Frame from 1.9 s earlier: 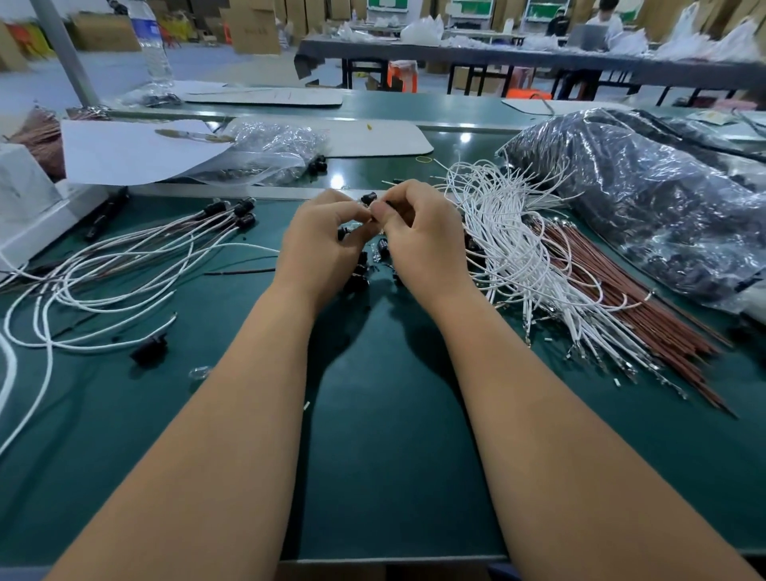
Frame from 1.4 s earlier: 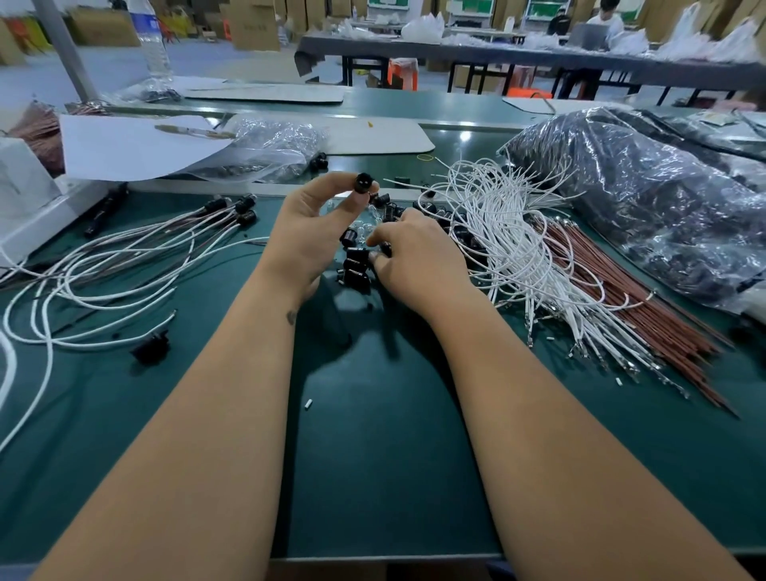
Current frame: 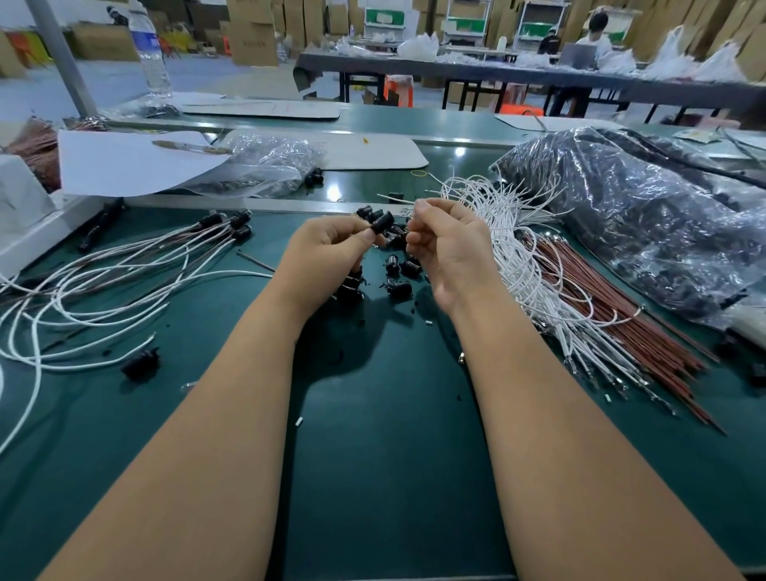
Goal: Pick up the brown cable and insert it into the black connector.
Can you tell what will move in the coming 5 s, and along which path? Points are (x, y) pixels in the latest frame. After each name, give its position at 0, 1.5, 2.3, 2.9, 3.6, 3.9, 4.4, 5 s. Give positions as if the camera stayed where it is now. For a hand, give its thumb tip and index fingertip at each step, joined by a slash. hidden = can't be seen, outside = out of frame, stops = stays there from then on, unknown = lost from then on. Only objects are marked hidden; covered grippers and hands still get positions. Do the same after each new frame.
black connector with white and brown cables: (382, 223) (383, 229) (387, 234) (382, 245) (379, 225) stops
left hand: (369, 231)/(384, 243) (367, 232)/(377, 246) (373, 235)/(376, 260) (372, 245)/(374, 269) (369, 231)/(380, 249) (367, 229)/(376, 249) (364, 229)/(369, 257) (363, 221)/(375, 227)
right hand: (414, 207)/(416, 205) (400, 212)/(398, 217) (400, 217)/(400, 224) (390, 227)/(398, 242) (416, 203)/(382, 219) (397, 220)/(376, 225) (407, 221)/(387, 212) (395, 221)/(384, 215)

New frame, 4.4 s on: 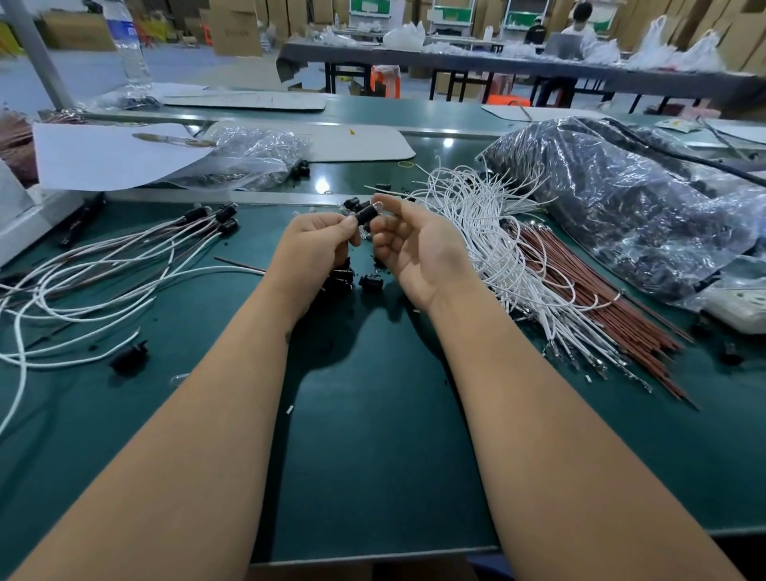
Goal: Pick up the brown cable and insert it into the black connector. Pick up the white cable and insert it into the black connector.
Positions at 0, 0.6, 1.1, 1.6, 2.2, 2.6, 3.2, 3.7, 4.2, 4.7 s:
black connector with white and brown cables: (366, 214) (368, 214) (378, 223) (381, 221) (384, 220) (386, 219) (258, 135) (239, 207) stops
left hand: (352, 219)/(357, 247) (350, 211)/(362, 217) (372, 222)/(375, 230) (384, 224)/(382, 227) (375, 228)/(382, 229) (379, 210)/(393, 214) (174, 164)/(187, 149) (328, 215)/(360, 204) (362, 236)/(388, 239) (356, 236)/(384, 173)
right hand: (394, 210)/(374, 201) (382, 210)/(371, 205) (387, 202)/(388, 229) (385, 197)/(388, 233) (383, 203)/(390, 240) (396, 187)/(396, 227) (377, 198)/(373, 229) (467, 207)/(460, 205) (465, 232)/(453, 230) (438, 201)/(423, 193)

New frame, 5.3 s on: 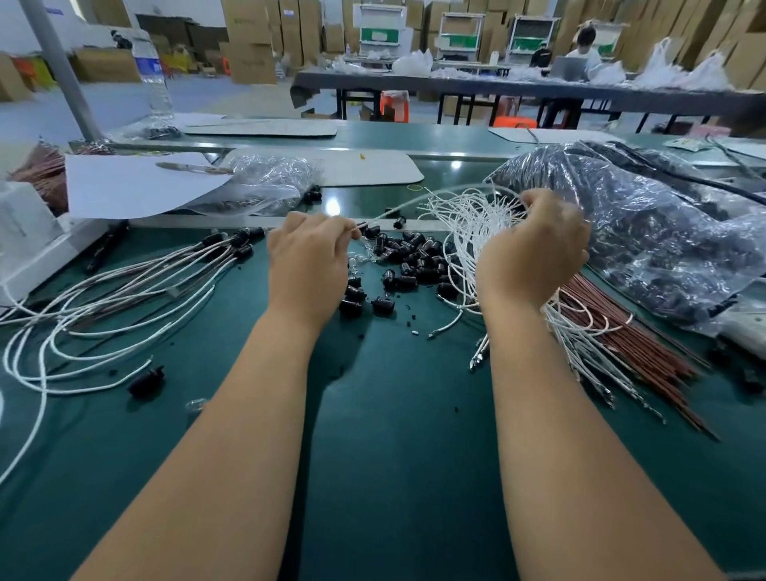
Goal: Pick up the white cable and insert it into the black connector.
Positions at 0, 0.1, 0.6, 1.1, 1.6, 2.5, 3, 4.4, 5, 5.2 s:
white cable: (449, 189) (432, 196) (389, 242) (385, 257) (402, 235) (353, 236) hidden (364, 234) (326, 216) (308, 232)
black connector: hidden hidden hidden hidden (399, 229) (341, 222) (345, 221) (383, 242) (426, 217) (399, 229)
left hand: (344, 225)/(352, 234) (356, 230)/(361, 231) (362, 239)/(367, 239) (367, 250)/(360, 259) (354, 247)/(374, 219) (332, 227)/(339, 214) (337, 226)/(345, 218) (374, 244)/(372, 238) (259, 223)/(244, 218) (345, 220)/(341, 193)
right hand: (539, 233)/(532, 194) (512, 217)/(493, 159) (422, 245)/(402, 237) (403, 269)/(396, 274) (398, 232)/(397, 226) (362, 240)/(369, 269) (384, 230)/(376, 235) (397, 240)/(386, 204) (425, 221)/(432, 208) (397, 231)/(401, 220)

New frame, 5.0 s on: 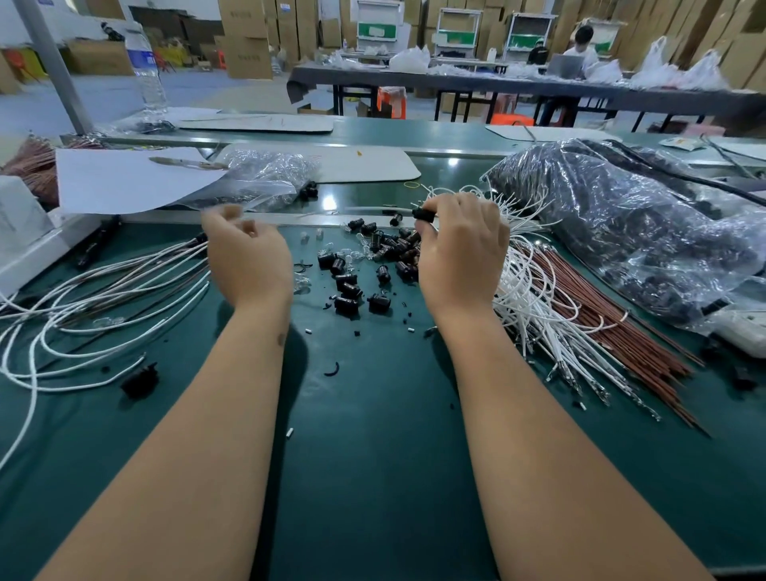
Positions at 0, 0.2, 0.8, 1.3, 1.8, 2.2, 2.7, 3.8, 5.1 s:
white cable: (323, 213) (305, 230) (248, 281) (253, 273) (248, 300) (245, 300) (246, 298) (251, 304) (272, 305)
black connector: (424, 214) (397, 227) (392, 229) (387, 234) (368, 231) (364, 229) (367, 228) (379, 234) (408, 253)
left hand: (255, 220)/(241, 215) (342, 217)/(339, 190) (356, 233)/(367, 218) (351, 232)/(356, 217) (354, 231)/(359, 226) (350, 224)/(355, 238) (352, 227)/(356, 224) (365, 237)/(368, 236) (397, 250)/(400, 254)
right hand: (423, 219)/(430, 206) (394, 229)/(399, 218) (403, 229)/(396, 221) (396, 234)/(392, 232) (393, 237)/(392, 222) (402, 224)/(398, 221) (401, 220)/(400, 217) (392, 224)/(391, 224) (484, 199)/(467, 197)

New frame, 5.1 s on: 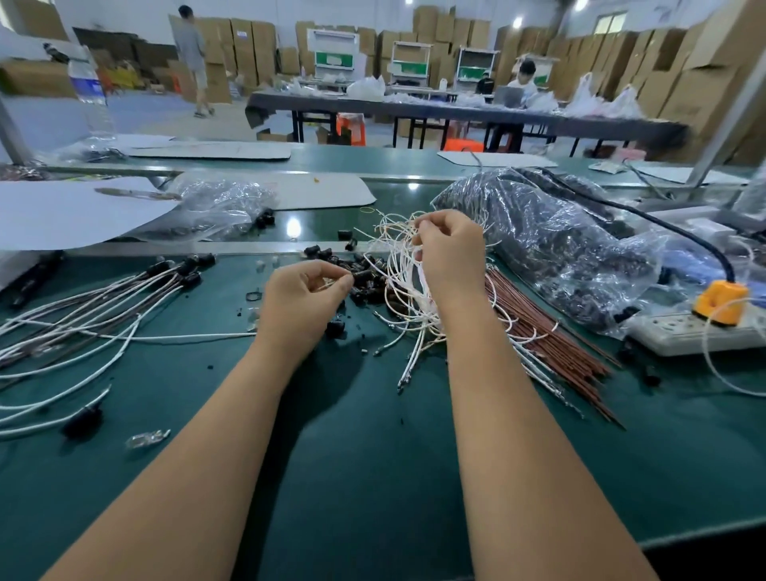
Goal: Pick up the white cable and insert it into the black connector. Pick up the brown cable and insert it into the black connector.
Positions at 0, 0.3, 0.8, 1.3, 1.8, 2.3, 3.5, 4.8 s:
white cable: (227, 335) (228, 337) (226, 337) (231, 337) (215, 340) (209, 344) (198, 350) (199, 323)
black connector: (360, 278) (361, 276) (363, 281) (372, 295) (309, 236) (329, 253) (330, 259) (352, 248)
brown cable: hidden hidden hidden hidden (469, 176) (418, 229) (447, 223) (377, 241)
left hand: (350, 275)/(353, 280) (346, 274)/(349, 282) (350, 278)/(351, 287) (355, 288)/(359, 296) (296, 242)/(300, 248) (313, 254)/(315, 258) (317, 259)/(321, 265) (287, 273)/(287, 255)
right hand: (427, 226)/(413, 224) (512, 290)/(522, 284) (526, 295)/(525, 286) (520, 258)/(520, 259) (444, 195)/(445, 192) (356, 250)/(352, 249) (381, 241)/(378, 237) (358, 249)/(355, 248)

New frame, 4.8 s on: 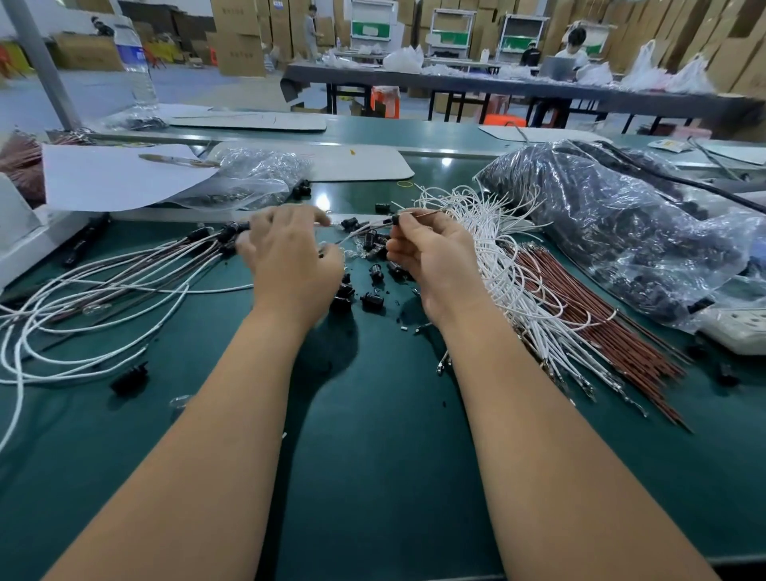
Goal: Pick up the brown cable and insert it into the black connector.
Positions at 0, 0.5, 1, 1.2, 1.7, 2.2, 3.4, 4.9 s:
white cable: (237, 289) (242, 293) (245, 292) (246, 295) (246, 295) (245, 304) (202, 323) (227, 311)
black connector: (394, 219) (371, 227) (376, 232) (378, 230) (373, 231) (376, 229) (310, 205) (374, 237)
brown cable: (421, 212) (337, 245) (346, 248) (347, 247) (260, 291) (255, 306) (205, 331) (227, 318)
left hand: (324, 243)/(325, 224) (358, 233)/(358, 228) (359, 239)/(362, 234) (363, 239)/(368, 240) (361, 240)/(364, 245) (363, 237)/(369, 250) (302, 212)/(308, 219) (362, 242)/(367, 249)
right hand: (400, 220)/(397, 219) (402, 211)/(392, 219) (405, 218)/(397, 221) (400, 220)/(393, 222) (400, 221)/(399, 220) (396, 226)/(394, 226) (332, 272)/(323, 253) (391, 221)/(401, 213)

